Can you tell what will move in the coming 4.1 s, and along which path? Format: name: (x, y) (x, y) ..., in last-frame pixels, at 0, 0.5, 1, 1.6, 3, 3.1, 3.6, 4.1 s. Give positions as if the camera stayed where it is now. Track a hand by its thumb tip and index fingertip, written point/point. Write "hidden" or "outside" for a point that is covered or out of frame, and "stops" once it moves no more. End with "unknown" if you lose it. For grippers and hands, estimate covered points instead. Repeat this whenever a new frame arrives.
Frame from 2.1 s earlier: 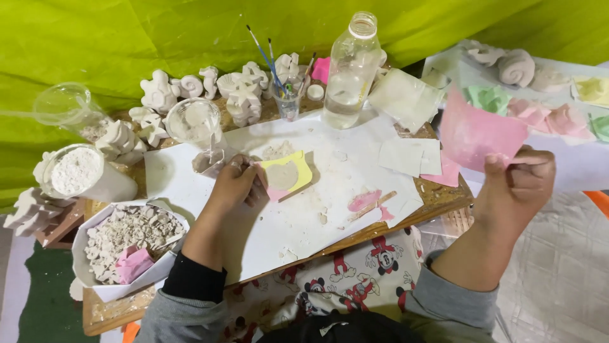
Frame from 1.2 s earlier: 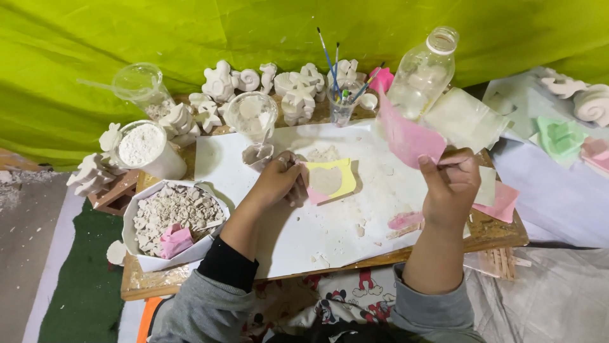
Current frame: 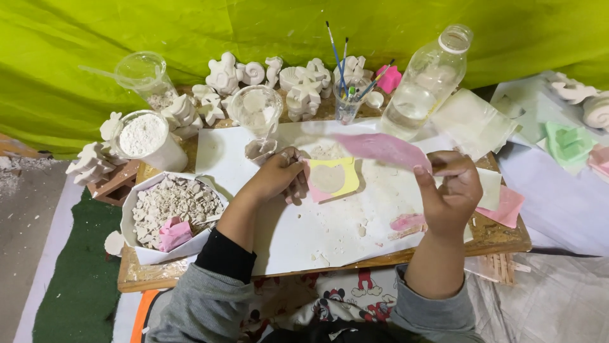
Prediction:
pink flexible sheet: (383, 149) (399, 152) (382, 159) (355, 226) (380, 171) (374, 161) (398, 155) (360, 187)
right hand: (422, 166)/(437, 173) (426, 158)/(452, 149) (418, 165)/(434, 169) (395, 213)/(402, 212) (414, 168)/(427, 174) (419, 166)/(433, 172) (421, 164)/(434, 169) (397, 188)/(410, 187)

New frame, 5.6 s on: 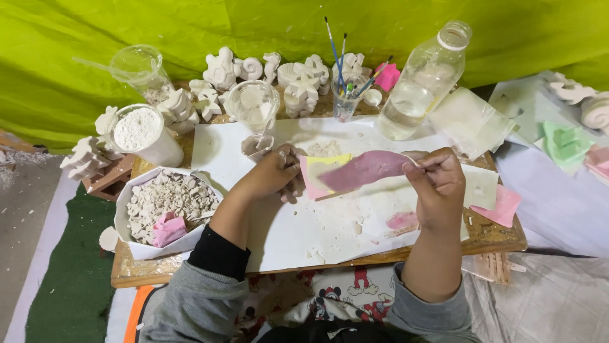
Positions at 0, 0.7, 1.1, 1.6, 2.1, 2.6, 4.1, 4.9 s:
pink flexible sheet: (366, 169) (356, 205) (359, 190) (356, 184) (353, 182) (353, 181) (349, 215) (383, 167)
small plaster-coated cup with stirrer: (257, 147) (256, 146) (256, 149) (255, 147) (213, 161) stops
large clear cup with plaster residue: (253, 106) (253, 106) (253, 106) (253, 106) (253, 106) (253, 106) (186, 98) (199, 110)
left hand: (296, 171)/(300, 166) (258, 155)/(254, 145) (261, 162)/(250, 146) (251, 155)/(252, 143) (203, 162)/(204, 155) (224, 168)/(205, 157) (174, 94)/(182, 108) (192, 120)/(181, 99)
right hand: (415, 166)/(428, 170) (393, 198)/(407, 191) (402, 179)/(417, 178) (396, 176)/(410, 178) (393, 175)/(406, 176) (393, 175)/(405, 175) (390, 215)/(398, 198) (403, 175)/(415, 175)

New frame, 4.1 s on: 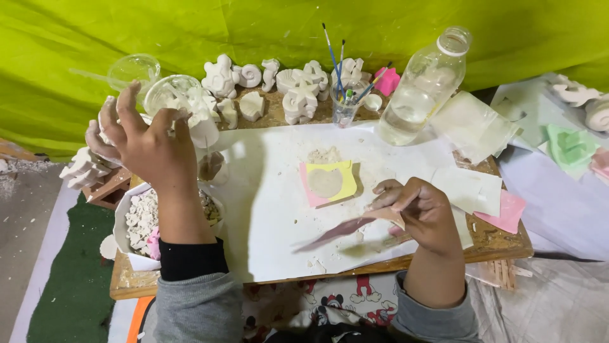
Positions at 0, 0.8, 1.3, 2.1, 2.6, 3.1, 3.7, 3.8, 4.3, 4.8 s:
pink flexible sheet: (347, 228) (382, 177) (347, 195) (355, 184) (361, 205) (386, 165) (375, 178) (368, 173) (366, 164) (365, 166)
large clear cup with plaster residue: (183, 108) (196, 119) stops
left hand: (169, 105)/(178, 119) (188, 131)/(175, 110) (294, 156)/(300, 140) (298, 169)/(300, 165) (296, 172)/(301, 163) (296, 172)/(301, 162) (299, 170)/(303, 162) (298, 169)/(301, 160) (299, 165)/(301, 158) (303, 166)/(306, 164)
right hand: (390, 228)/(397, 210) (403, 185)/(415, 186) (383, 206)/(395, 203) (391, 197)/(402, 197) (392, 202)/(407, 198) (397, 156)/(410, 149) (389, 155)/(402, 148) (392, 150)/(406, 144) (394, 138)/(407, 135) (388, 145)/(404, 140)

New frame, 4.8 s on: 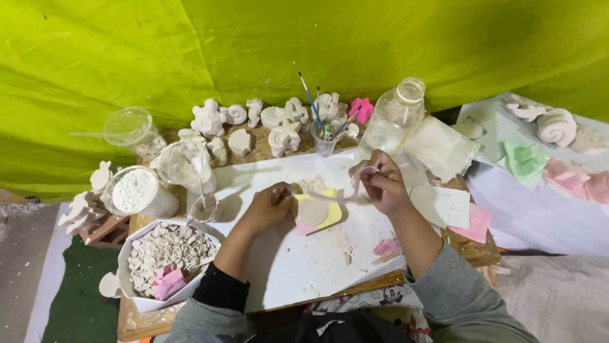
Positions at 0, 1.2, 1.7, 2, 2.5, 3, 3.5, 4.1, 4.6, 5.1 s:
pink flexible sheet: (344, 197) (345, 195) (344, 199) (335, 187) (337, 217) (356, 212) (344, 195) (333, 201) (333, 209) (346, 189)
right hand: (363, 178)/(375, 173) (367, 176)/(381, 171) (371, 176)/(386, 172) (363, 181)/(376, 174) (364, 190)/(374, 181) (366, 181)/(358, 176) (362, 177)/(358, 172) (364, 184)/(359, 176) (364, 189)/(360, 179) (361, 181)/(358, 176)

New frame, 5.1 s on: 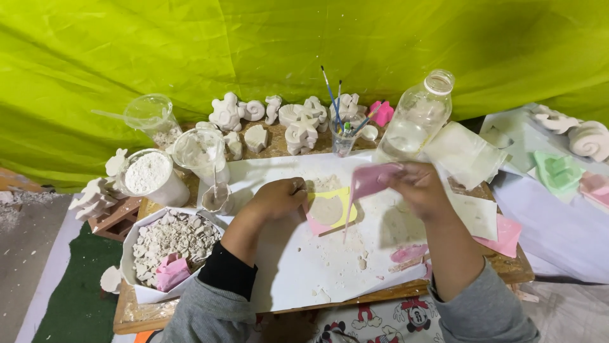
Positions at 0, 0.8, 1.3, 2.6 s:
pink flexible sheet: (364, 186) (359, 215) (354, 213) (357, 226)
right hand: (382, 177)/(378, 172) (378, 210)/(372, 204) (377, 199)/(371, 191) (374, 212)/(365, 205)

